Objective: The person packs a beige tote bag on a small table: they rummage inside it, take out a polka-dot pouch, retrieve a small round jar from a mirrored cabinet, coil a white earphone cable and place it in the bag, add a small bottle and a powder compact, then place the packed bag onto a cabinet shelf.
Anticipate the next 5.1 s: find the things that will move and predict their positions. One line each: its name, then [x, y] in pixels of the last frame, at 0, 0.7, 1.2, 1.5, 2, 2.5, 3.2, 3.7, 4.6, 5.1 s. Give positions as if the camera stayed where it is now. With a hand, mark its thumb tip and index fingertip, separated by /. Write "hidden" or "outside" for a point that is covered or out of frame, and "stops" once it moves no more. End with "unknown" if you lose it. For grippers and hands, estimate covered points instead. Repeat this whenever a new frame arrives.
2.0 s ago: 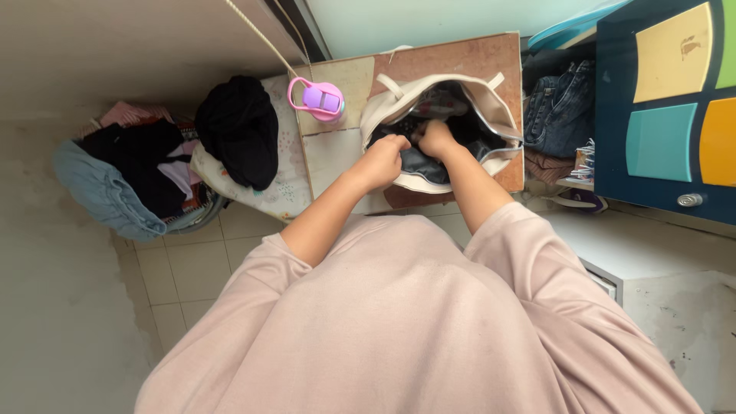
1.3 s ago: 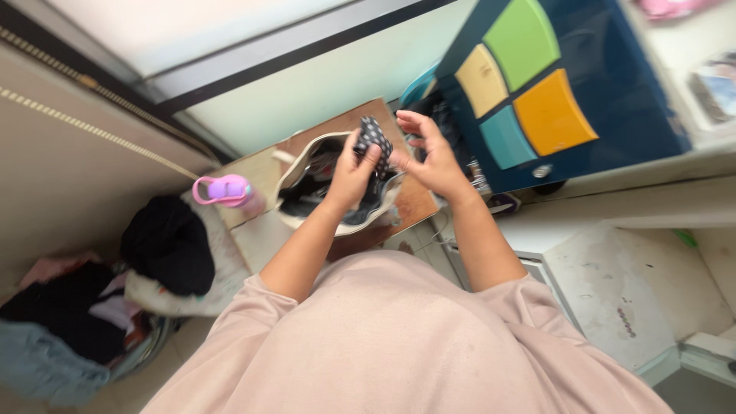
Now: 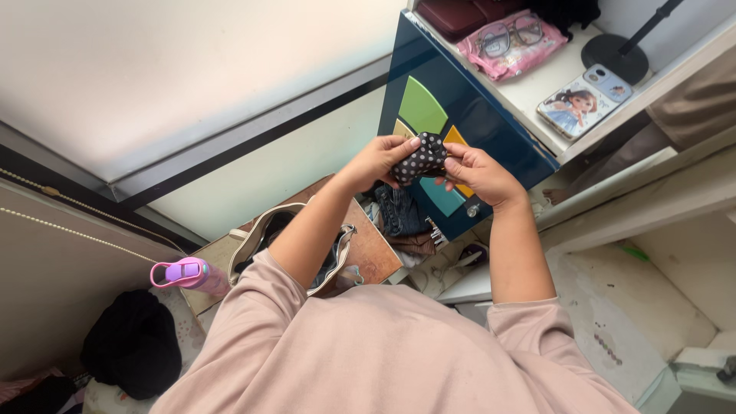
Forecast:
black polka-dot pouch: [420, 159] outside outside outside [443, 6] stops
white lotion tube with red print: hidden hidden hidden hidden hidden hidden hidden [297, 248] [654, 319] outside
beige tote bag: [287, 247] [287, 247] [287, 247] [287, 247] [287, 247] [272, 250] [288, 264] [307, 250] stops
left hand: [416, 139]/[420, 152] [361, 62]/[361, 57] [332, 97]/[338, 99] [340, 102]/[349, 105] [303, 160]/[310, 158] [258, 274]/[256, 272] [248, 297]/[247, 291] [294, 267]/[285, 237] [599, 317]/[614, 309] outside
right hand: [443, 161]/[429, 151] outside outside outside [409, 64]/[403, 54] [319, 268]/[317, 266] [312, 270]/[311, 263] [307, 239]/[302, 237] [661, 323]/[705, 317] outside

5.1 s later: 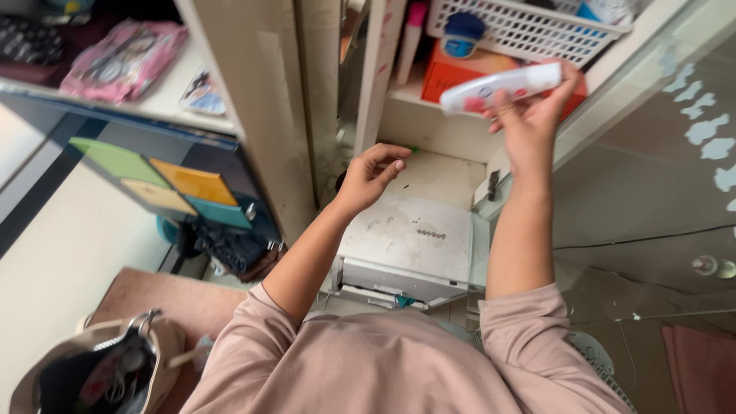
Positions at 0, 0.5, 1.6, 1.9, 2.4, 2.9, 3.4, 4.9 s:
white lotion tube with red print: [501, 89] hidden outside stops
left hand: [402, 164]/[408, 154] [443, 89]/[452, 80] [441, 106]/[450, 96] [393, 183]/[391, 167] [279, 275]/[270, 260] outside outside outside
right hand: [500, 88]/[550, 62] outside outside [396, 191]/[397, 181] [310, 284]/[303, 271] [120, 393]/[117, 388] outside outside

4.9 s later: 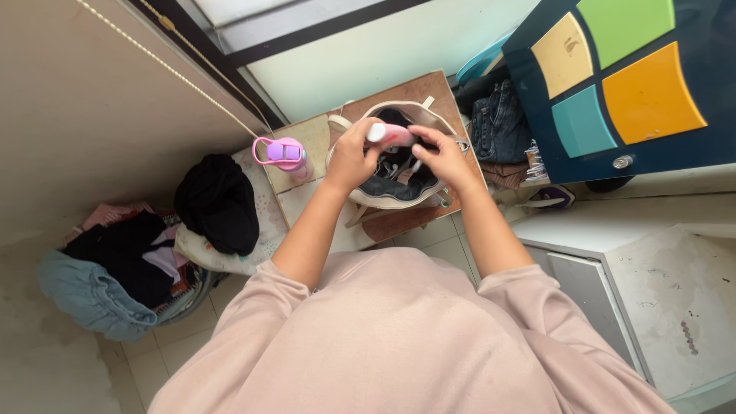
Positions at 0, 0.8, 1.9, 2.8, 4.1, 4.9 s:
pink tube with white cap: [392, 136] [636, 232] hidden outside hidden hidden
left hand: [383, 140]/[381, 125] [598, 248]/[603, 229] outside outside [725, 319]/outside [390, 197]/[391, 189]
right hand: [414, 151]/[411, 132] [649, 238]/[701, 225] unknown

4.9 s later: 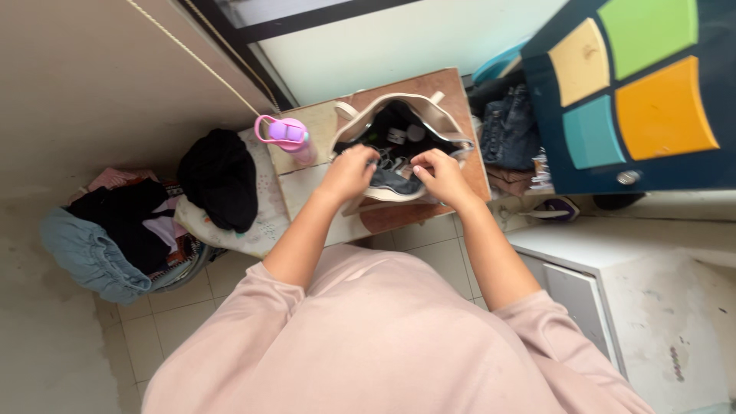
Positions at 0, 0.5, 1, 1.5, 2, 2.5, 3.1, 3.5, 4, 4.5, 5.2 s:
small round white jar: [415, 132] [398, 141] [380, 150] [412, 136] [507, 182] [696, 300] outside outside outside outside outside
left hand: [374, 166]/[376, 158] [360, 191]/[359, 185] [375, 166]/[372, 130] [397, 131]/[414, 123] [503, 174]/[513, 171] [699, 301]/[711, 299] outside outside outside outside outside
right hand: [415, 169]/[414, 162] [395, 163]/[394, 152] [393, 155]/[386, 152] [430, 162]/[440, 126] [499, 197]/[531, 170] [694, 310]/[724, 301] outside outside outside outside outside

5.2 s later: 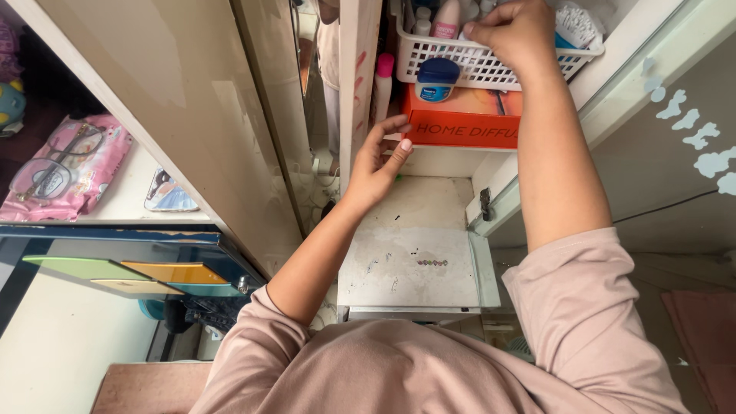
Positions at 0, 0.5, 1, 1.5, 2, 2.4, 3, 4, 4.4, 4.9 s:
small white jar with pink label: hidden hidden hidden hidden hidden hidden outside [323, 334] [439, 218] [562, 27]
left hand: [410, 143]/[404, 119] [387, 182]/[381, 161] [275, 311]/[267, 300] outside outside outside outside [329, 342]/[316, 311] [418, 245]/[407, 215] [437, 145]/[434, 113]
right hand: [470, 29]/[482, 29] [448, 131]/[447, 138] [305, 328]/[297, 317] outside outside outside outside [340, 334]/[333, 303] [451, 211]/[445, 199] [549, 32]/[579, 2]

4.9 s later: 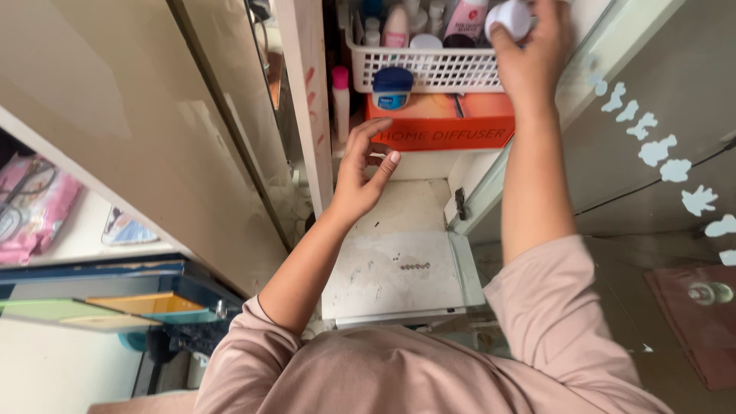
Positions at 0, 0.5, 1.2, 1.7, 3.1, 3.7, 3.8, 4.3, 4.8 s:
small white jar with pink label: [508, 22] [499, 25] [487, 29] hidden hidden hidden hidden hidden hidden
Vaseline jar with blue lid: [392, 89] [392, 89] [391, 77] [432, 41] [423, 10] hidden hidden hidden hidden
left hand: [395, 155]/[388, 122] [391, 138]/[386, 106] [384, 133]/[367, 83] [378, 153]/[360, 99] [294, 285]/[280, 265] outside outside outside outside
right hand: [498, 27]/outside [479, 46]/[483, 36] [378, 88]/[395, 57] [411, 56]/[434, 19] [309, 290]/[305, 285] outside outside outside outside

